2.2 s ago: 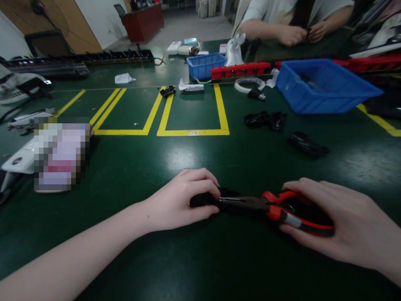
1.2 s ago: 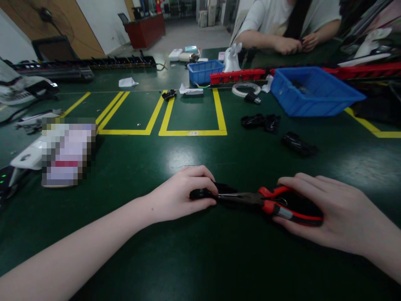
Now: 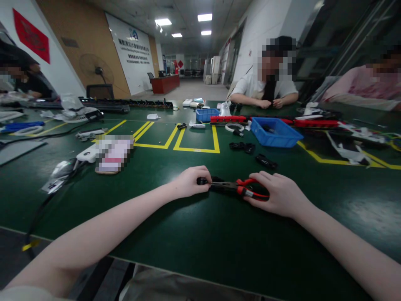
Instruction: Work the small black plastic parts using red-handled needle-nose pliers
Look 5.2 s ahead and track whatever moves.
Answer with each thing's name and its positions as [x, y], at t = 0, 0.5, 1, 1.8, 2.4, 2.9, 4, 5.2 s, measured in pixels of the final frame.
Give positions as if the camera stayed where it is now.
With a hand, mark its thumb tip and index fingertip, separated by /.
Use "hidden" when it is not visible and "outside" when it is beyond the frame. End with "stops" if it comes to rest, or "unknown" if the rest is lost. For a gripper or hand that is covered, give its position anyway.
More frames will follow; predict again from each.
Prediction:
red-handled needle-nose pliers: [241, 187] [245, 175] [247, 170] [247, 175] [247, 175] [246, 176] [221, 165] [219, 171]
small black plastic part: [209, 181] [210, 182] [210, 181] [205, 181] [203, 180] [207, 175] [200, 168] [199, 167]
left hand: [210, 186]/[210, 186] [209, 187]/[211, 186] [210, 187]/[211, 185] [210, 186]/[210, 186] [207, 189]/[208, 185] [205, 179]/[206, 178] [198, 172]/[199, 170] [200, 172]/[202, 169]
right hand: [246, 196]/[248, 179] [248, 185]/[253, 167] [234, 185]/[227, 175] [216, 184]/[210, 186] [212, 182]/[207, 184] [229, 178]/[227, 166] [212, 167]/[212, 163] [209, 173]/[212, 167]

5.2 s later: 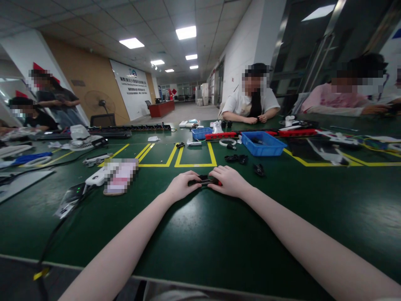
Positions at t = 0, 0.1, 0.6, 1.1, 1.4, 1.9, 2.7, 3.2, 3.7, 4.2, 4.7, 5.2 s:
right hand: [209, 185]/[210, 179] [210, 184]/[211, 177] [223, 188]/[223, 174] [223, 188]/[224, 178] [224, 190]/[224, 179] [224, 188]/[223, 179] [223, 189]/[223, 177] [224, 189]/[224, 178] [224, 189]/[223, 179] [224, 188]/[224, 180] [225, 189]/[224, 178] [224, 187]/[225, 175]

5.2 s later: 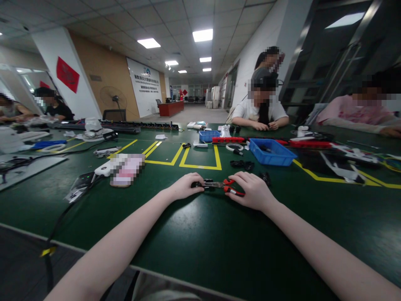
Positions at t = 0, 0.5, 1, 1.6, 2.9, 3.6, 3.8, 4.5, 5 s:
left hand: [204, 189]/[204, 187] [204, 191]/[204, 188] [205, 190]/[205, 187] [205, 191]/[205, 188] [188, 170]/[190, 169] [203, 189]/[208, 184] [203, 189]/[208, 186] [200, 187]/[203, 186] [205, 193]/[207, 191]

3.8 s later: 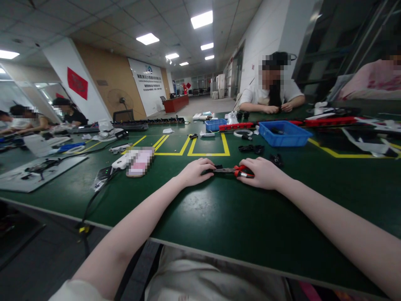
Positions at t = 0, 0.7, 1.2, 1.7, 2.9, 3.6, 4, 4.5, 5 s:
right hand: [238, 177]/[240, 170] [238, 177]/[239, 165] [238, 172]/[238, 161] [237, 177]/[238, 166] stops

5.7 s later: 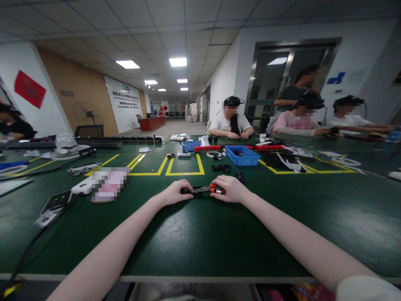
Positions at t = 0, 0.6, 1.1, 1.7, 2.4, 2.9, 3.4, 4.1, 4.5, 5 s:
small black plastic part: [192, 191] [189, 193] [192, 195] [189, 193] [192, 196] [193, 197] stops
left hand: [193, 196]/[193, 194] [191, 203]/[192, 192] [192, 203]/[188, 193] [195, 202]/[195, 186] [196, 201]/[198, 197] [198, 201]/[204, 190] [198, 202]/[200, 195] [199, 203]/[198, 199] stops
right hand: [212, 194]/[212, 186] [212, 192]/[212, 182] [212, 193]/[211, 182] [216, 185]/[211, 178] [215, 187]/[212, 183] [215, 188]/[212, 184] [214, 188]/[212, 185] [213, 190]/[212, 186] stops

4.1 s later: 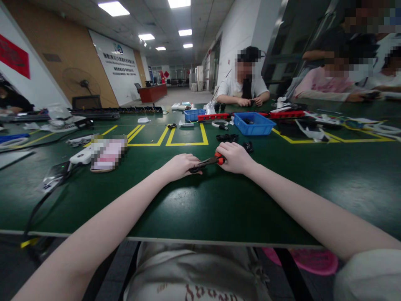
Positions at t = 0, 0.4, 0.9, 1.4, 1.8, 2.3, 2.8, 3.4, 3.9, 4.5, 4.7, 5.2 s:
left hand: [202, 174]/[201, 169] [202, 173]/[204, 168] [202, 174]/[203, 169] [203, 174]/[208, 164] [204, 175]/[206, 161] [202, 173]/[201, 170] [203, 174]/[206, 165] stops

